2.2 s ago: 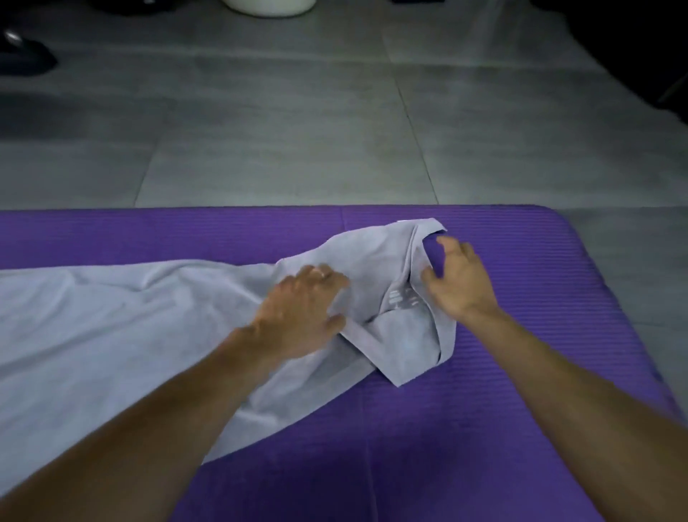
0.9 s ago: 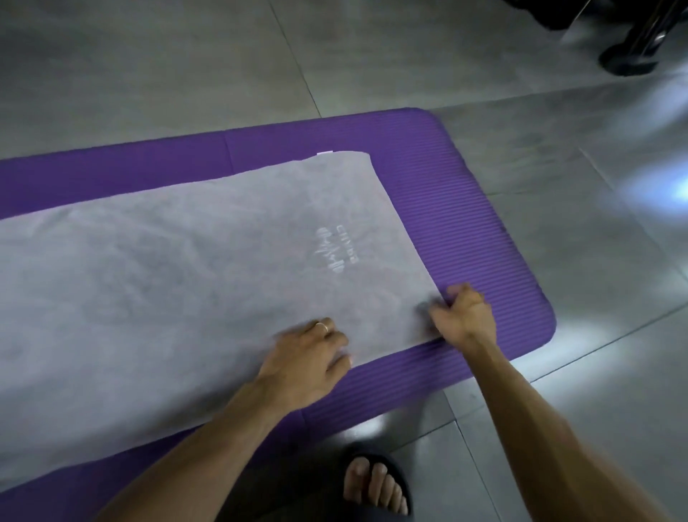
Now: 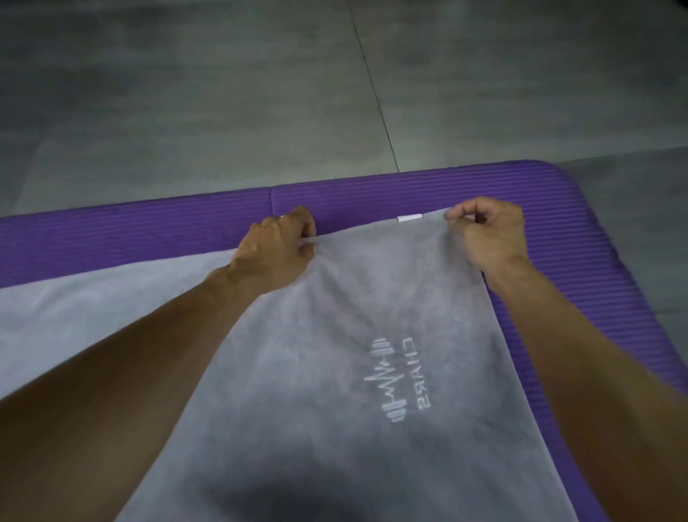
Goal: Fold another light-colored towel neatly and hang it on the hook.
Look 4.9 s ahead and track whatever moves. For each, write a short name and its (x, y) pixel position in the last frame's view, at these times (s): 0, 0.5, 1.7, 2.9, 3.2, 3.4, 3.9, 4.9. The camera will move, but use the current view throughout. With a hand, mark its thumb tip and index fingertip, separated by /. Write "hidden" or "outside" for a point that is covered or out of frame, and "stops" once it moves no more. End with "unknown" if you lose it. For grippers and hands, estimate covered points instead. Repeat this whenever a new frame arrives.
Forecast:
light gray towel: (247, 398) (185, 335) (185, 335) (195, 375) (177, 387) (173, 390) (135, 344) (118, 437)
left hand: (311, 241)/(308, 234) (373, 295)/(357, 248) outside/(291, 521) outside outside outside outside outside
right hand: (459, 220)/(447, 212) (404, 279)/(418, 241) outside/(449, 488) outside outside outside outside outside

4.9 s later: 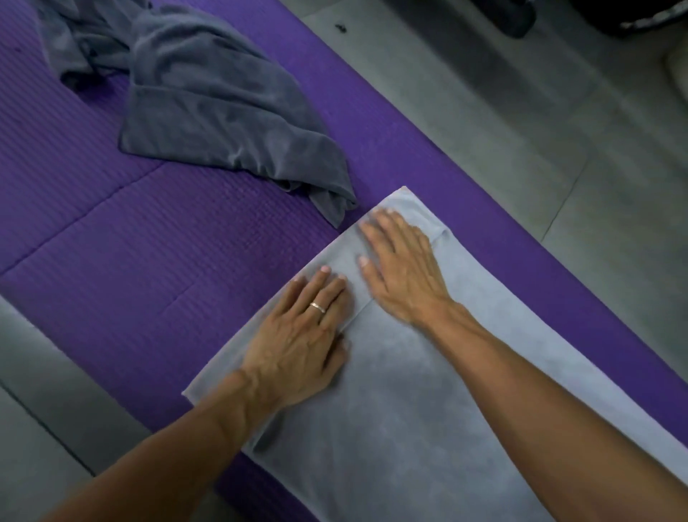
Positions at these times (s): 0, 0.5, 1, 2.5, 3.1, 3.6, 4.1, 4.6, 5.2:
light gray towel: (451, 430) (471, 458) (471, 458) (561, 497) (573, 476) (504, 505) (455, 436) (411, 395) (410, 374)
left hand: (346, 341)/(341, 292) (420, 352)/(420, 316) (545, 426)/(527, 380) outside outside (537, 506)/(551, 518) (334, 366)/(341, 371) (254, 317)/(239, 327) (347, 340)/(338, 288)
right hand: (364, 258)/(365, 223) (481, 313)/(485, 290) (607, 463)/(591, 421) outside outside (685, 389)/(664, 381) (507, 221)/(488, 217) (397, 201)/(386, 197) (406, 251)/(415, 217)

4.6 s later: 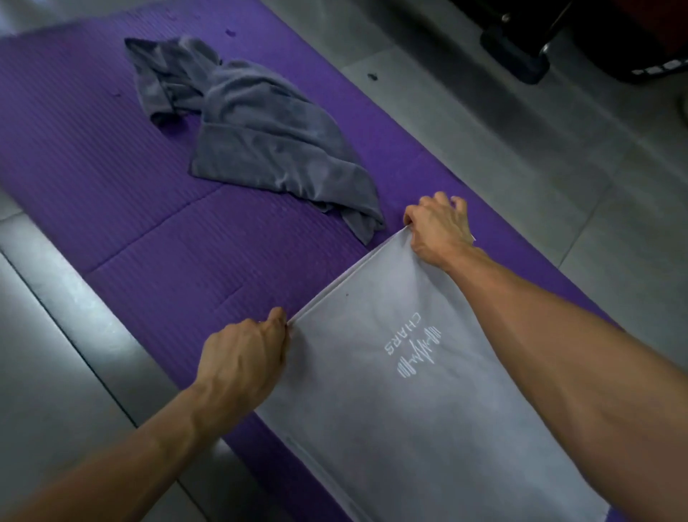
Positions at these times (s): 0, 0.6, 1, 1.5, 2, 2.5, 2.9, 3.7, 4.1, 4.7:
light gray towel: (430, 404) (429, 386) (429, 386) (429, 386) (429, 386) (429, 386) (429, 386) (455, 414) (450, 421) (476, 450)
left hand: (292, 318)/(278, 326) (371, 346)/(364, 300) (441, 338)/(442, 301) (512, 373)/(511, 318) (521, 458)/(535, 431) outside/(497, 490) outside/(529, 468) outside outside (491, 473)/(481, 490)
right hand: (419, 224)/(409, 220) (427, 269)/(435, 239) (477, 333)/(478, 304) (593, 394)/(619, 384) (582, 498)/(602, 483) outside (575, 517)/(571, 468) (633, 510)/(634, 452) (651, 476)/(621, 457) (623, 387)/(616, 381)

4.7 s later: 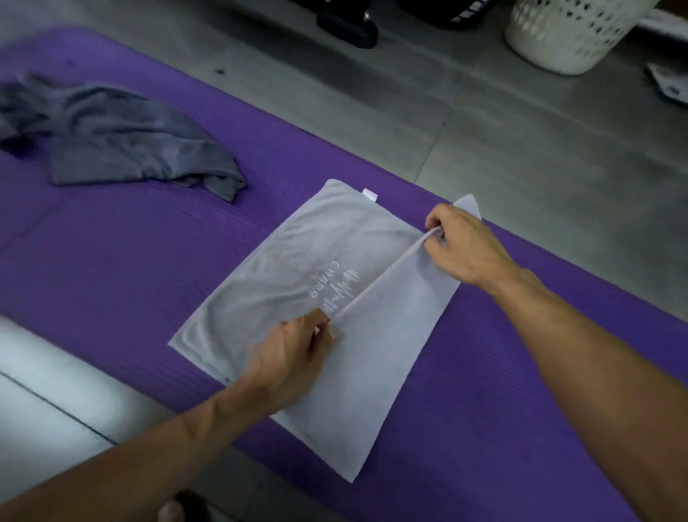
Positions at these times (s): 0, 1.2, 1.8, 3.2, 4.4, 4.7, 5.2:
light gray towel: (344, 323) (320, 297) (320, 297) (330, 306) (363, 309) (351, 306) (351, 306)
left hand: (334, 321)/(330, 336) (284, 294)/(274, 259) (316, 304)/(303, 270) (319, 346)/(324, 352) (323, 317)/(335, 300) (323, 327)/(320, 294) (324, 334)/(322, 294)
right hand: (433, 234)/(429, 232) (327, 219)/(333, 193) (382, 225)/(387, 203) (421, 320)/(436, 324) (398, 271)/(393, 257) (364, 304)/(368, 275) (379, 306)/(393, 275)

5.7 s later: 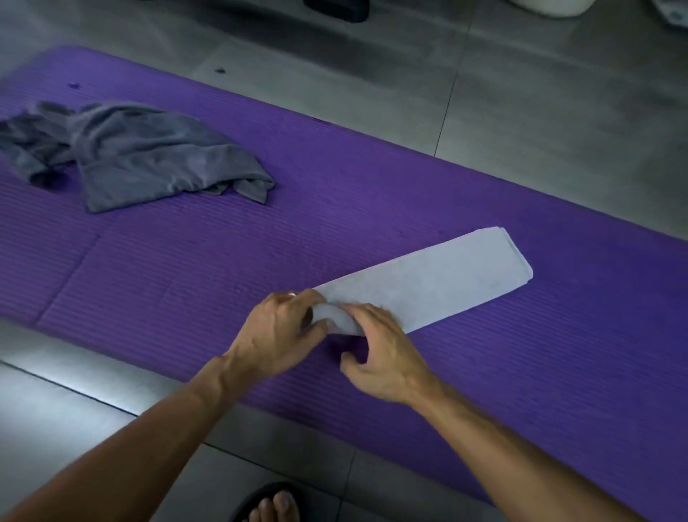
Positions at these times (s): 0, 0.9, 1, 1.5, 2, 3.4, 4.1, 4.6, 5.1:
light gray towel: (409, 288) (468, 300) (475, 286) (464, 288) (456, 297) (508, 275) hidden hidden hidden
left hand: (323, 320)/(324, 303) (445, 325)/(443, 293) (452, 304)/(430, 270) (452, 340)/(467, 319) (448, 364)/(458, 324) (482, 291)/(439, 269) unknown
right hand: (343, 349)/(336, 310) (494, 262)/(492, 259) (503, 248)/(508, 247) (496, 265)/(521, 235) (472, 262)/(463, 234) (534, 294)/(569, 287) unknown

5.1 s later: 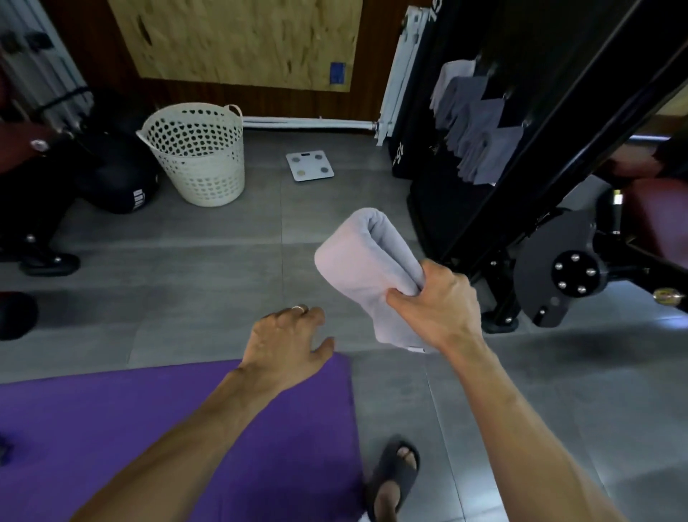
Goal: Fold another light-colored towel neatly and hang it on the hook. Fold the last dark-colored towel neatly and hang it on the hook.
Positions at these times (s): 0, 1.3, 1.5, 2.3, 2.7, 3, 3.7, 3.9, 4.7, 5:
light gray towel: (373, 276) (474, 58) (489, 35) outside outside outside outside outside outside outside
left hand: (335, 333)/(322, 316) (484, 16)/outside outside outside outside outside outside outside outside (481, 89)/(474, 82)
right hand: (393, 287)/(411, 290) (494, 46)/(497, 38) (515, 3)/outside outside outside outside outside outside outside (491, 71)/(491, 59)

